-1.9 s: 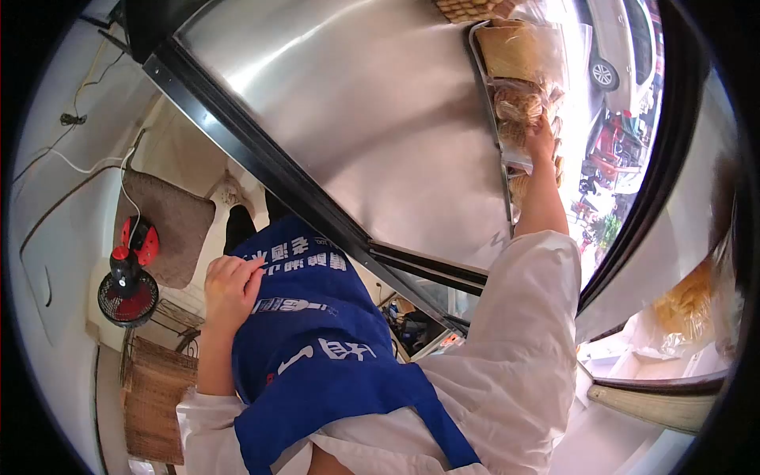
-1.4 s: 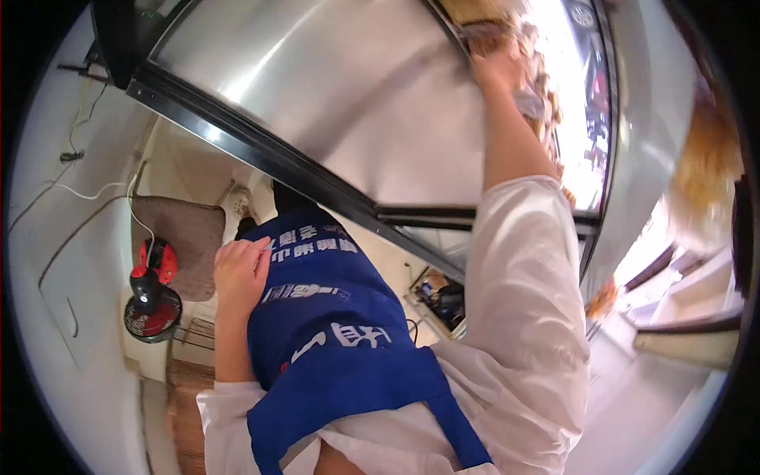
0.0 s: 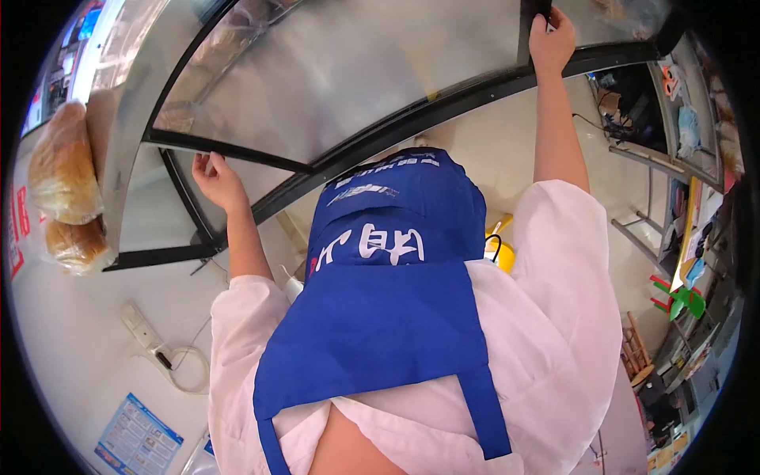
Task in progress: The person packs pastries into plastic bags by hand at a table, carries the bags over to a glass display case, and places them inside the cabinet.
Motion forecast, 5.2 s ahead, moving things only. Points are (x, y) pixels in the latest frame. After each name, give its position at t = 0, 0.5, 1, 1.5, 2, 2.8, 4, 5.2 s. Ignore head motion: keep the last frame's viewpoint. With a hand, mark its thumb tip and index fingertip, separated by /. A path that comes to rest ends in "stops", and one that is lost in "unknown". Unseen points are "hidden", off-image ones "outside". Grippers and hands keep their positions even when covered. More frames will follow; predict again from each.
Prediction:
black-framed sliding glass door: (350, 81) (354, 69) (338, 61) (294, 70) (242, 116) (221, 179) (230, 152) (393, 25)
left hand: (215, 150)/(201, 149) (209, 144)/(184, 154) (211, 141)/(188, 151) (190, 146)/(193, 140) (175, 179)/(190, 170) (147, 241)/(150, 265) (161, 249)/(164, 256) (567, 151)/(558, 140)
right hand: (543, 15)/(554, 10) (540, 20)/(551, 15) (533, 15)/(548, 10) (503, 22)/(522, 8) (287, 175)/(265, 164) (251, 161)/(239, 137) (192, 254)/(193, 247) (591, 296)/(590, 295)

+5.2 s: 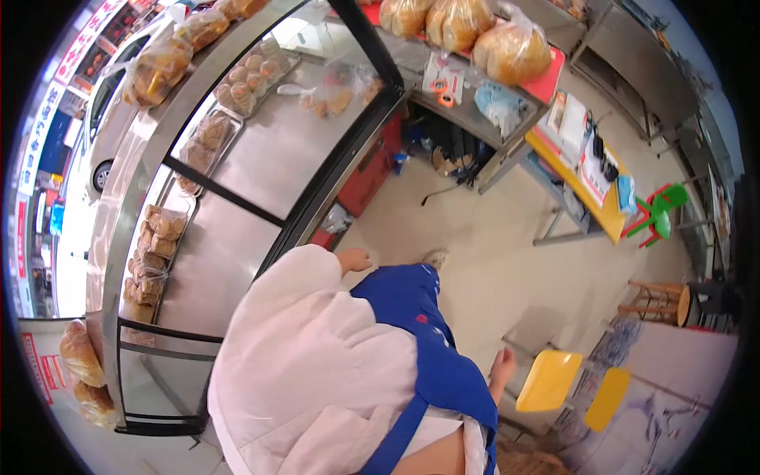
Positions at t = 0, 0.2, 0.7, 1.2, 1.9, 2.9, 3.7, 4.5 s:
black-framed sliding glass door: (279, 121) (279, 121) (279, 121) (279, 115) (203, 216) (213, 170) (211, 129) (211, 129)
clear bag of stacked round pastries: hidden hidden hidden hidden hidden hidden (315, 85) (280, 62)
left hand: (370, 261)/(365, 256) (432, 223)/(426, 222) (428, 116)/(420, 111) (362, 54)/(364, 44) (283, 159)/(282, 141) (291, 144)/(288, 131) (293, 89)/(317, 76) (286, 109)/(289, 109)
right hand: (500, 348)/(503, 346) (492, 361)/(492, 363) (548, 256)/(549, 254) (434, 126)/(434, 125) (277, 71)/(277, 65) (288, 44)/(290, 50) (295, 70)/(298, 56) (276, 62)/(274, 67)

